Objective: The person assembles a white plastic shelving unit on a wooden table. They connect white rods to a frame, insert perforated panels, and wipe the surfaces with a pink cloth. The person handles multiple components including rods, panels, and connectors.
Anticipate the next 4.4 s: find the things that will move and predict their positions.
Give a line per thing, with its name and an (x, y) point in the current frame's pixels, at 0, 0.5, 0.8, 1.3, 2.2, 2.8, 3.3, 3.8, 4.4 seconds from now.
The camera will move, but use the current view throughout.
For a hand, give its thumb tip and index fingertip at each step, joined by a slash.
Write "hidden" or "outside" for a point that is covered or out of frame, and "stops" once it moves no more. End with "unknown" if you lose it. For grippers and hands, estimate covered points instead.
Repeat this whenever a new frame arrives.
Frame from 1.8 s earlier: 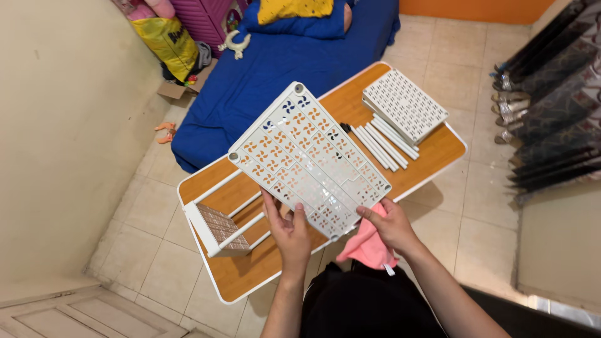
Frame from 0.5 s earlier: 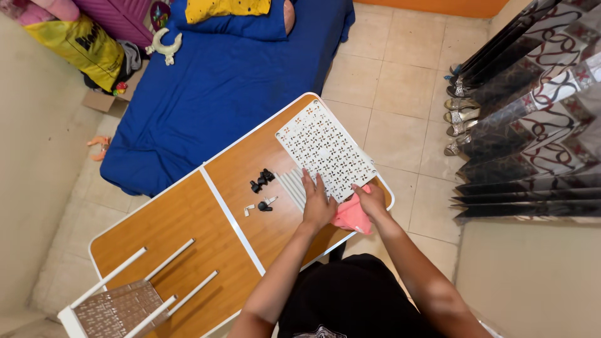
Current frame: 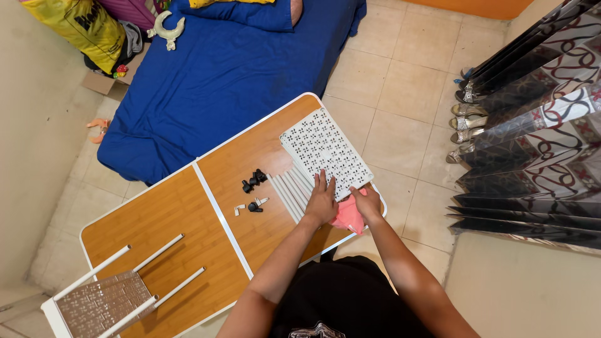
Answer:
white perforated shelf panel: (327, 154) (319, 156) (309, 153) stops
pink cloth: (349, 215) (348, 217) (350, 228) (281, 241) (154, 330) outside stops
white plastic rod: (127, 318) (127, 318) (127, 318) (127, 318) (127, 318) (127, 318) (127, 318) (137, 306) (158, 316)
left hand: (333, 202)/(332, 178) (327, 203)/(324, 180) (320, 209)/(318, 190) (261, 253)/(257, 230) outside outside outside outside outside
right hand: (351, 186)/(352, 183) (347, 186)/(352, 188) (354, 198)/(353, 199) (276, 225)/(266, 216) (116, 334)/(122, 327) (130, 315)/(129, 324) outside outside outside

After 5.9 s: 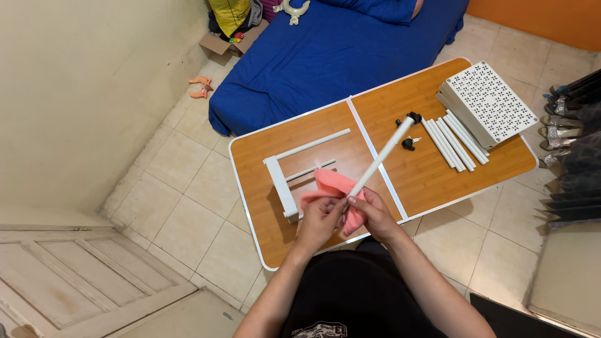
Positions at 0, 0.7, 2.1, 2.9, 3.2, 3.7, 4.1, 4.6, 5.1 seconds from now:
pink cloth: (336, 196) (394, 171) (344, 225) (356, 213) (370, 196) (367, 191) (353, 203) (350, 202) (382, 215)
white plastic rod: (377, 161) (384, 195) (319, 200) (385, 190) (398, 177) (381, 186) (350, 222) (337, 231) (365, 215)
left hand: (345, 203)/(349, 205) (360, 223)/(349, 236) (314, 193)/(316, 192) (351, 236)/(344, 219) (356, 225)/(356, 227) (348, 220)/(350, 223) (357, 220)/(356, 219) (348, 210)/(352, 210) (366, 228)/(367, 225)
right hand: (353, 198)/(343, 194) (435, 129)/(409, 146) (333, 227)/(340, 231) (364, 182)/(370, 195) (380, 160)/(382, 175) (399, 158)/(387, 165) (380, 165)/(366, 180) (345, 188)/(352, 182) (396, 174)/(393, 180)

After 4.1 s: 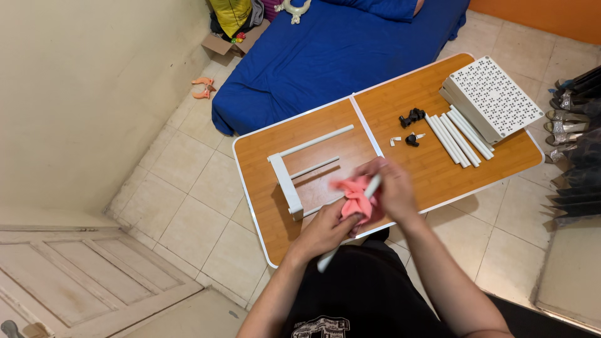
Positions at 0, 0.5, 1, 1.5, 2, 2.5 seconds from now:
pink cloth: (356, 198) (353, 197) (387, 209) (398, 180) (422, 151) (428, 173)
white plastic rod: (353, 218) (341, 226) (369, 210) (418, 169) (465, 131) (462, 135)
left hand: (360, 215)/(359, 214) (351, 205)/(355, 205) (369, 223)/(371, 220) (400, 191)/(396, 198) (413, 147)/(410, 146) (420, 172)/(421, 166)
right hand: (382, 159)/(368, 175) (347, 183)/(355, 177) (399, 169)/(396, 175) (424, 177)/(423, 168) (484, 143)/(479, 133) (476, 156)/(473, 147)

